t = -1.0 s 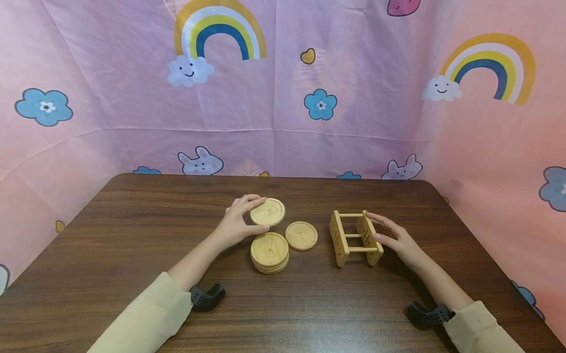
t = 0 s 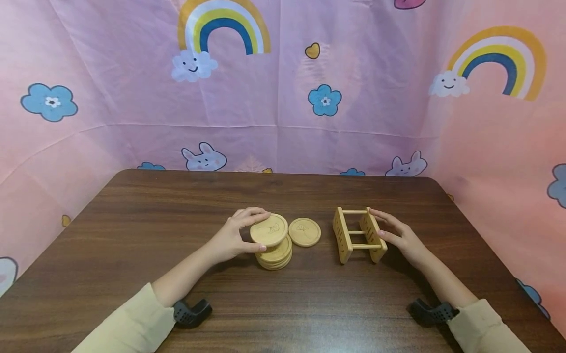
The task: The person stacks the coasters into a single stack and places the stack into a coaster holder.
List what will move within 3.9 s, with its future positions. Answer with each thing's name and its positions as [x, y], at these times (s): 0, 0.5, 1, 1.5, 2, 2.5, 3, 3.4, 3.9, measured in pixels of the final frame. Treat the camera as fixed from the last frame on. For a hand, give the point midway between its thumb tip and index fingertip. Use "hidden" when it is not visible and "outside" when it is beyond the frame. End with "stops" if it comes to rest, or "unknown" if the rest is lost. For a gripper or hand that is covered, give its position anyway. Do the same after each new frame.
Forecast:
round wooden coaster: [269, 229] [270, 238] [272, 241] stops
left hand: [260, 231] [262, 239] [263, 242] [263, 243] [263, 243] [265, 229] [270, 207] [277, 202] [286, 211]

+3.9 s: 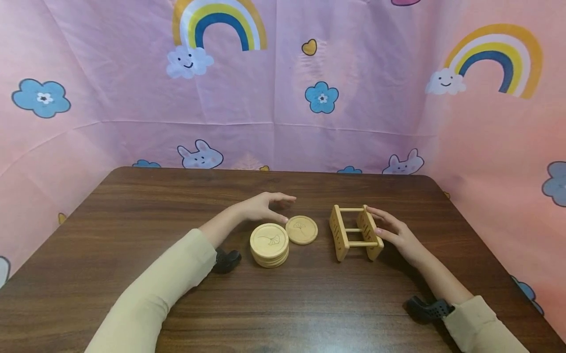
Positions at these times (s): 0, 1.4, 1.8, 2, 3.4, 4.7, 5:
round wooden coaster: [302, 229] [302, 229] [302, 227] [301, 226] [296, 216] [292, 213] [288, 214]
left hand: [282, 209] [293, 227] [293, 225] [293, 224] [289, 215] [284, 212] [281, 215]

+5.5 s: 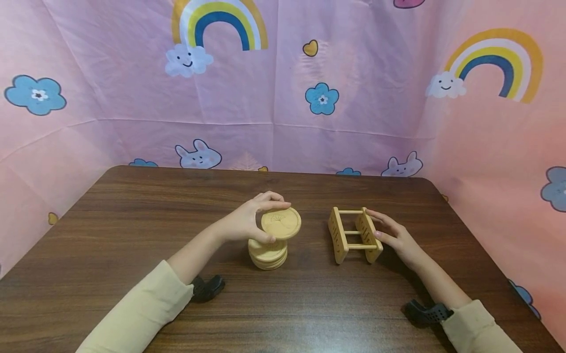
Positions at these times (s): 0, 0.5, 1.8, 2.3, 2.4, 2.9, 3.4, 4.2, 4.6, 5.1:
round wooden coaster: [281, 223] [276, 230] [267, 238] stops
left hand: [274, 223] [268, 230] [260, 239] [259, 241] [259, 241] [259, 241] [259, 238] [248, 224] [244, 226] [242, 231]
right hand: [360, 222] [360, 221] [360, 222] [360, 222] [360, 222] [361, 221] [362, 220] [366, 213] [351, 223] [328, 235]

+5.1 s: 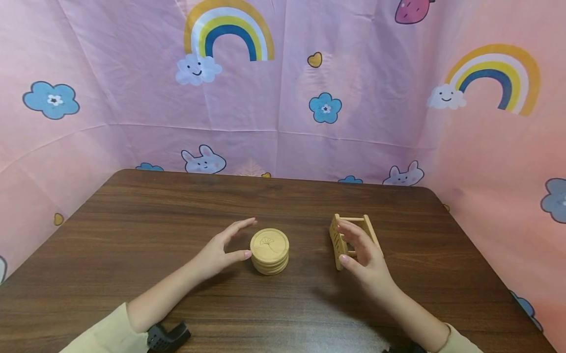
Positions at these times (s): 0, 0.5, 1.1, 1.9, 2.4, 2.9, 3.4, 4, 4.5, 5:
stack of wooden coasters: [270, 251] [270, 251] [270, 251] [270, 251] [270, 251] [271, 250] [271, 250] [273, 250] [273, 247] [275, 241]
left hand: [246, 234] [248, 242] [251, 245] [256, 243] [261, 242] [264, 242] [266, 242] [266, 239] [265, 236] [264, 228]
right hand: [330, 239] [303, 255] [282, 255] [273, 255] [271, 257] [270, 257] [269, 256] [270, 254] [272, 249] [278, 237]

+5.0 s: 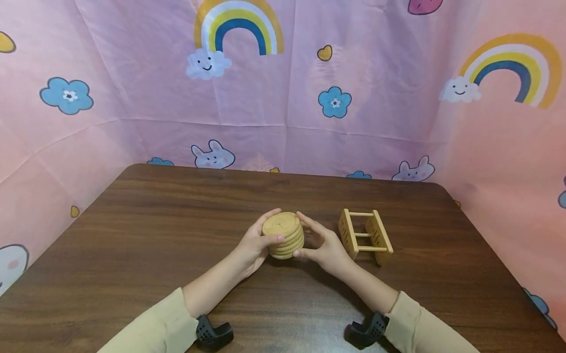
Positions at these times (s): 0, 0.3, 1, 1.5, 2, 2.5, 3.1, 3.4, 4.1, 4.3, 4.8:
stack of wooden coasters: [284, 235] [287, 229] [298, 226] [301, 225] [302, 228] [303, 229] [306, 230] [308, 230] [318, 224] [321, 222] [329, 219]
left hand: [273, 223] [275, 217] [283, 213] [285, 213] [287, 221] [287, 222] [293, 225] [297, 226] [308, 219] [311, 217] [320, 213]
right hand: [287, 232] [290, 226] [293, 225] [294, 223] [293, 228] [294, 231] [294, 234] [294, 235] [304, 228] [307, 226] [315, 223]

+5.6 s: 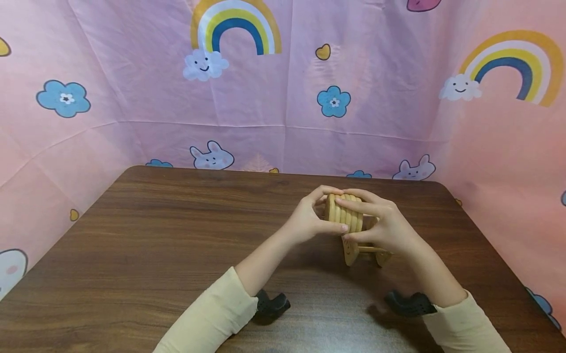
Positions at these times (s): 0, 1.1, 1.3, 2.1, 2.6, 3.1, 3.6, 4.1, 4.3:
stack of wooden coasters: [345, 215] [370, 217] [372, 216] [377, 217] [376, 222] [373, 225] [372, 227] stops
left hand: [336, 209] [365, 213] [366, 213] [371, 212] [372, 216] [368, 219] [368, 221] stops
right hand: [332, 220] [361, 223] [363, 222] [368, 223] [369, 226] [365, 228] [363, 230] stops

